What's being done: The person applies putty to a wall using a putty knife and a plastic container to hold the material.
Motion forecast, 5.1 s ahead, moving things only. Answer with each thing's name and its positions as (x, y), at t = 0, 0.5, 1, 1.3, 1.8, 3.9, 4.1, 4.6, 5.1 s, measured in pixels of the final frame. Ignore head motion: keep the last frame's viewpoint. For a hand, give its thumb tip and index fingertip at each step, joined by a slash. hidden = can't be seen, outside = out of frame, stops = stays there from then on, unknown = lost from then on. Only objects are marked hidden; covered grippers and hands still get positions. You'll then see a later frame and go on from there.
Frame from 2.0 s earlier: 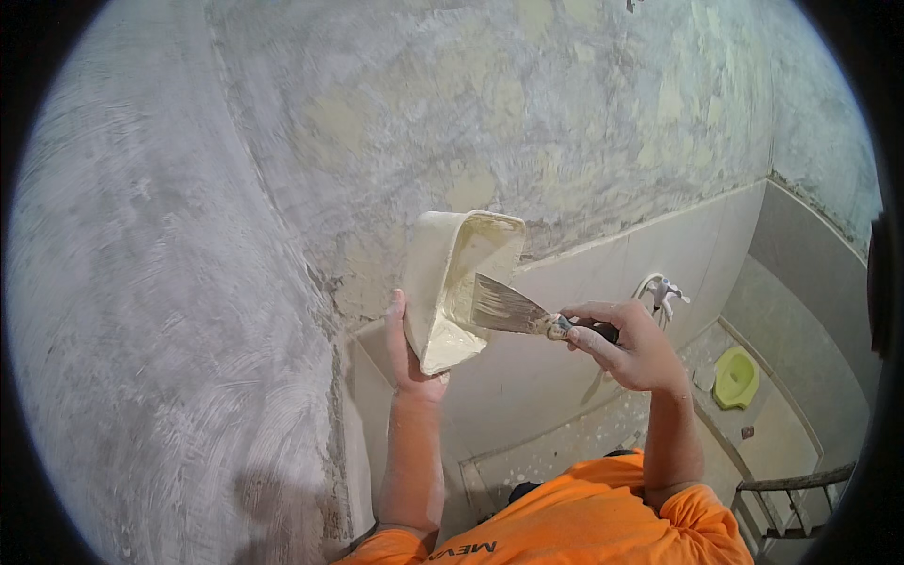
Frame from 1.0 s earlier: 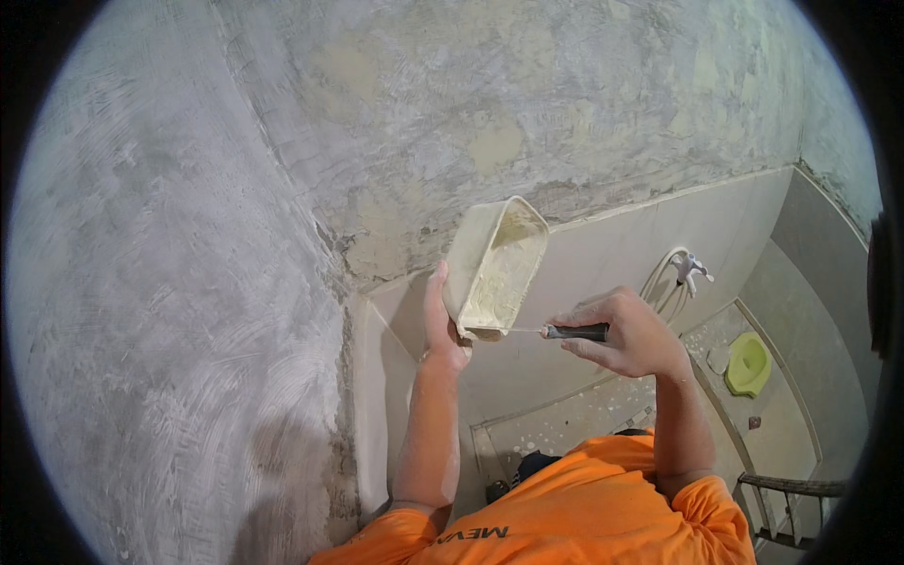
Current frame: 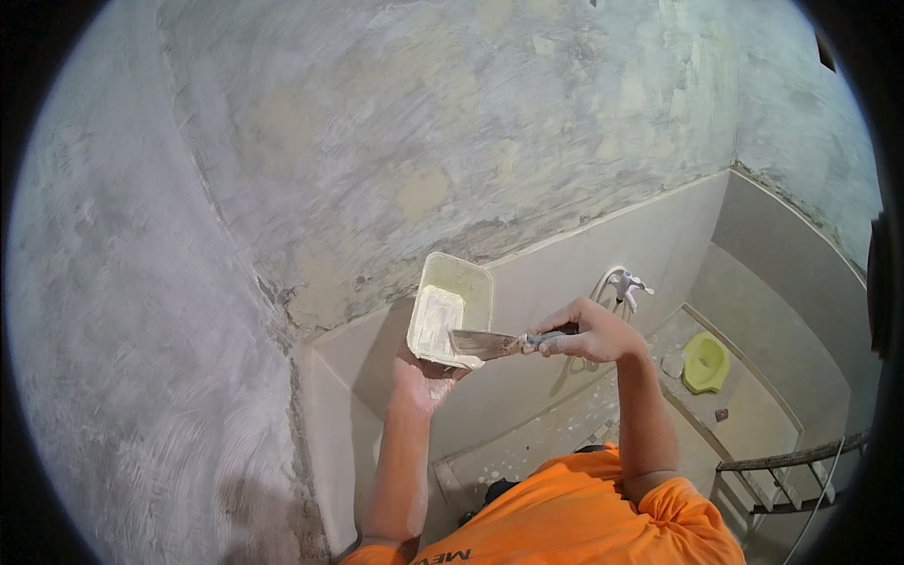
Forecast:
white plastic putty container: (451, 311) (476, 305) (489, 297) (519, 290) (577, 242) (557, 188) (540, 208) (505, 253) (483, 267)
putty knife with black and red handle: (514, 343) (553, 253) (589, 242) (605, 247) (661, 223) (642, 68) (618, 75) (576, 120) (542, 167)
left hand: (418, 328)/(444, 317) (440, 326)/(471, 315) (445, 319)/(484, 305) (463, 313)/(513, 297) (521, 252)/(565, 244) (538, 210)/(545, 192) (517, 231)/(525, 212) (488, 286)/(491, 263) (472, 297)/(475, 278)
right hand: (546, 347)/(533, 341) (574, 276)/(552, 277) (608, 273)/(583, 268) (623, 280)/(601, 278) (681, 237)/(646, 235) (642, 82)/(640, 58) (622, 100)/(626, 74) (586, 139)/(584, 138) (552, 177)/(558, 197)

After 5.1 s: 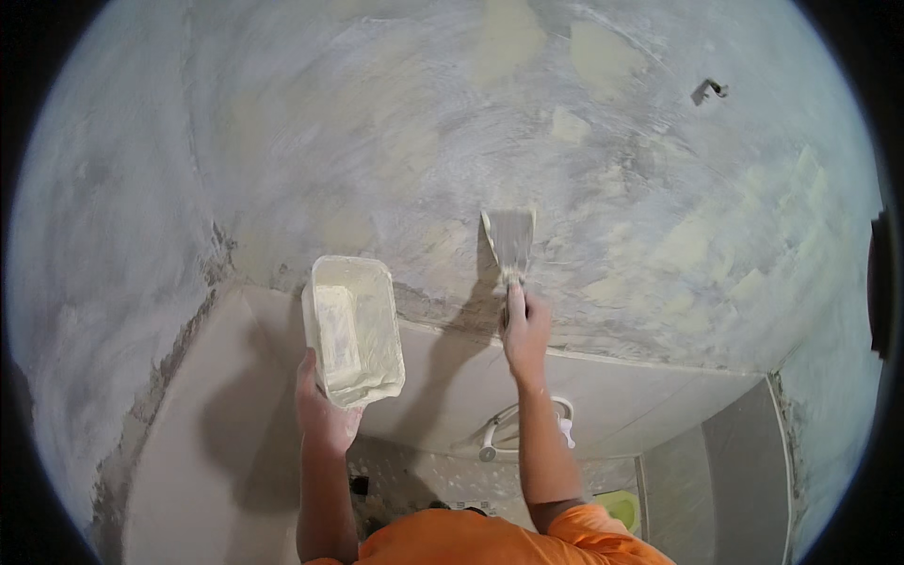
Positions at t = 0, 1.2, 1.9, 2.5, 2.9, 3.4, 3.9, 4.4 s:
white plastic putty container: (353, 331) (167, 366) (212, 394) (228, 401) (327, 447) (312, 445) (278, 377) (282, 370)
putty knife with black and red handle: (511, 268) (351, 422) (312, 436) (295, 450) (349, 467) (355, 438) (380, 427) (374, 433)
left hand: (315, 350)/(343, 334) (156, 424)/(169, 369) (182, 430)/(177, 396) (192, 424)/(213, 402) (300, 454)/(323, 451) (288, 449)/(313, 443) (246, 400)/(276, 389) (267, 400)/(274, 387)
right hand: (513, 286)/(506, 310) (365, 434)/(360, 443) (359, 442)/(330, 424) (341, 449)/(314, 436) (368, 457)/(356, 455) (375, 435)/(367, 435) (394, 440)/(387, 435) (387, 449)/(378, 443)

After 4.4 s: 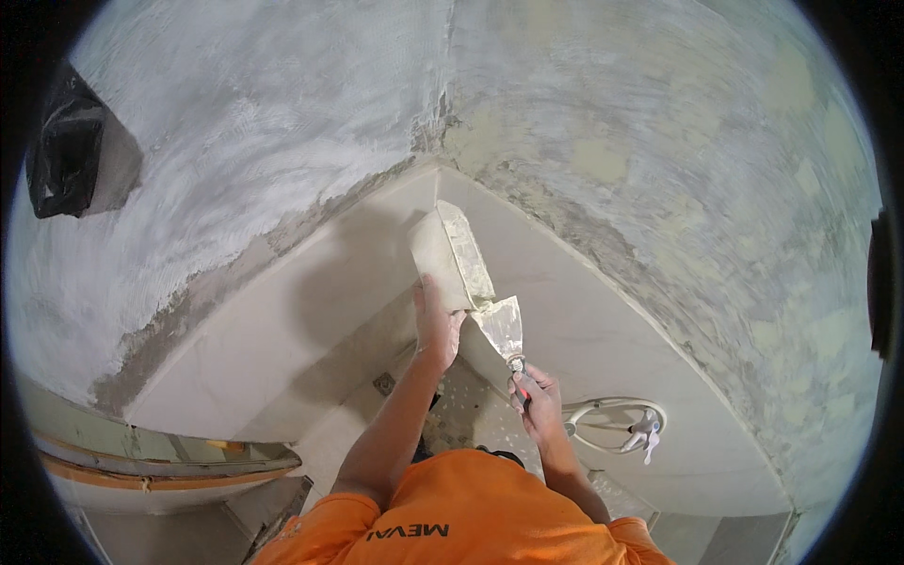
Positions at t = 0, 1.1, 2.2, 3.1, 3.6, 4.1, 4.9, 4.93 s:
white plastic putty container: (451, 257) (462, 243) (476, 258) (317, 40) outside (326, 20) (350, 50) (350, 49)
putty knife with black and red handle: (513, 356) (517, 372) (523, 343) (505, 50) outside (459, 117) (379, 192) (382, 190)
left hand: (424, 279)/(430, 270) (432, 265)/(429, 244) (437, 260)/(444, 256) (260, 59)/(321, 62) outside (247, 34)/(312, 35) (281, 45)/(327, 63) (281, 46)/(326, 63)
right hand: (517, 376)/(510, 367) (534, 392)/(529, 375) (547, 359)/(532, 356) (514, 72)/(503, 53) (455, 5)/outside (443, 130)/(463, 121) (375, 188)/(387, 185) (375, 195)/(386, 191)

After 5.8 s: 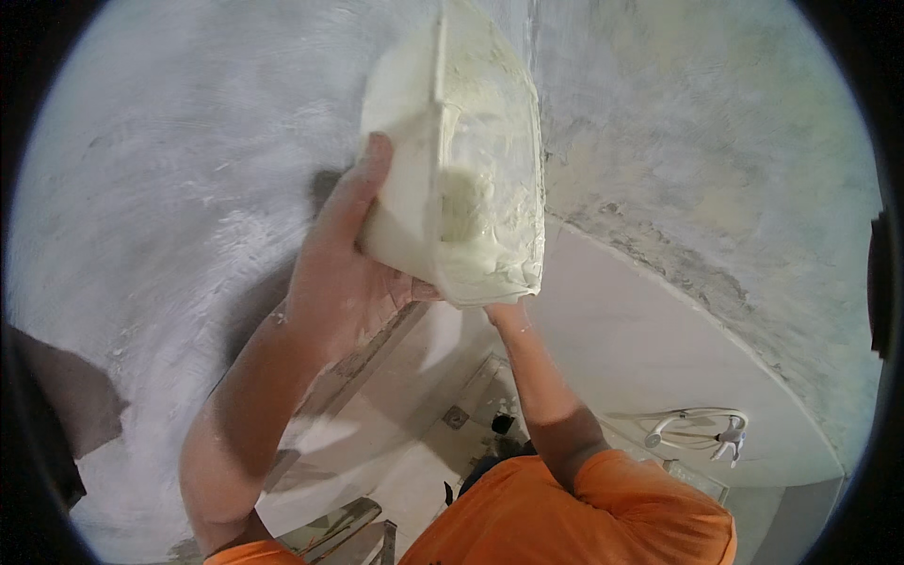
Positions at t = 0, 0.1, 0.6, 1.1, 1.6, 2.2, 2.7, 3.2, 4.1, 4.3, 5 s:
white plastic putty container: (456, 167) (466, 173) (382, 151) (399, 152) (428, 183) (423, 180) (437, 178) (440, 181) (435, 183) (440, 185) (406, 172)
putty knife with black and red handle: (496, 244) (499, 242) (518, 236) (475, 297) (452, 318) (438, 334) (470, 243) (494, 234) (471, 329) (517, 234) (500, 232)
left hand: (375, 141)/(436, 153) (385, 164)/(420, 165) (364, 253)/(301, 191) (331, 210)/(327, 176) (341, 197)/(335, 158) (333, 187)/(348, 183) (334, 182)/(389, 166) (391, 252)/(360, 159) (354, 182)/(390, 180) (357, 184)/(389, 185) (408, 305)/(321, 187)
right hand: (467, 261)/(477, 245) (448, 282)/(460, 259) (499, 269)/(513, 234) (472, 331)/(480, 288) (440, 340)/(449, 310) (430, 354)/(438, 310) (451, 272)/(462, 241) (474, 275)/(482, 259) (471, 343)/(477, 329) (495, 270)/(505, 257) (486, 271)/(494, 249)

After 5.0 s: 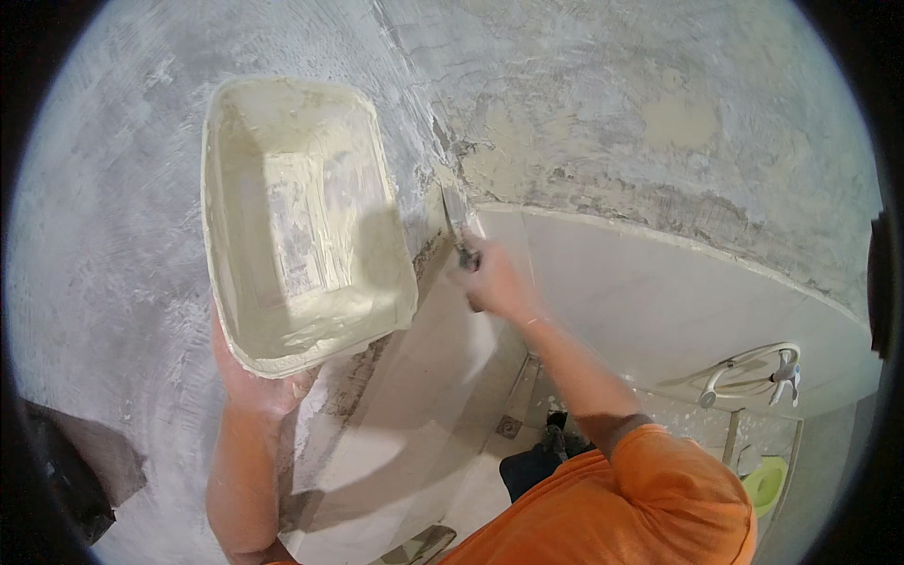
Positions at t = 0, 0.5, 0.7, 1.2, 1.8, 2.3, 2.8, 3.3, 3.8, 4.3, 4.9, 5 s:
white plastic putty container: (307, 226) (300, 216) (329, 206) (315, 223) (318, 225) (298, 227) (318, 243) (432, 275) (410, 377) (330, 523) outside outside
putty knife with black and red handle: (460, 240) (471, 262) (469, 252) (463, 228) (471, 213) (481, 278) (459, 371) (589, 306) (513, 410) (528, 461) outside outside
left hand: (332, 343)/(253, 260) (261, 291)/(257, 235) (252, 258)/(267, 229) (235, 274)/(272, 233) (254, 293)/(266, 266) (273, 307)/(248, 262) (325, 347)/(279, 281) (373, 304)/(411, 285) (392, 425)/(408, 382) outside/(326, 532) outside outside
right hand: (456, 284)/(462, 258) (461, 301)/(468, 263) (418, 282)/(426, 242) (460, 273)/(464, 236) (473, 259)/(475, 236) (481, 309)/(476, 288) (489, 389)/(456, 349) (603, 327)/(578, 295) (547, 428)/(522, 393) (559, 470)/(527, 450) outside outside

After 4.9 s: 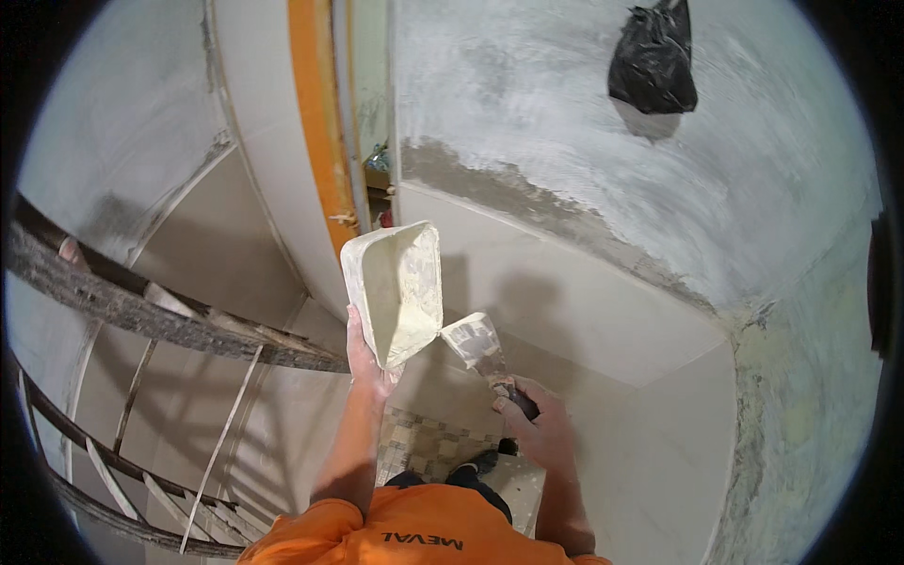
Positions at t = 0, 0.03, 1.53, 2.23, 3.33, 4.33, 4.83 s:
white plastic putty container: (394, 292) (385, 296) (301, 354) (303, 348) (273, 344) (339, 375) (351, 379)
putty knife with black and red handle: (496, 373) (483, 375) (355, 424) (355, 421) (394, 426) (343, 442) (361, 427)
left hand: (349, 306)/(384, 290) (339, 310)/(374, 293) (268, 374)/(294, 351) (283, 370)/(292, 359) (247, 378)/(267, 349) (295, 370)/(324, 364) (316, 378)/(343, 372)
right hand: (506, 401)/(505, 382) (495, 401)/(494, 380) (369, 439)/(381, 453) (374, 428)/(361, 439) (419, 453)/(405, 426) (379, 457)/(358, 438) (394, 436)/(383, 417)

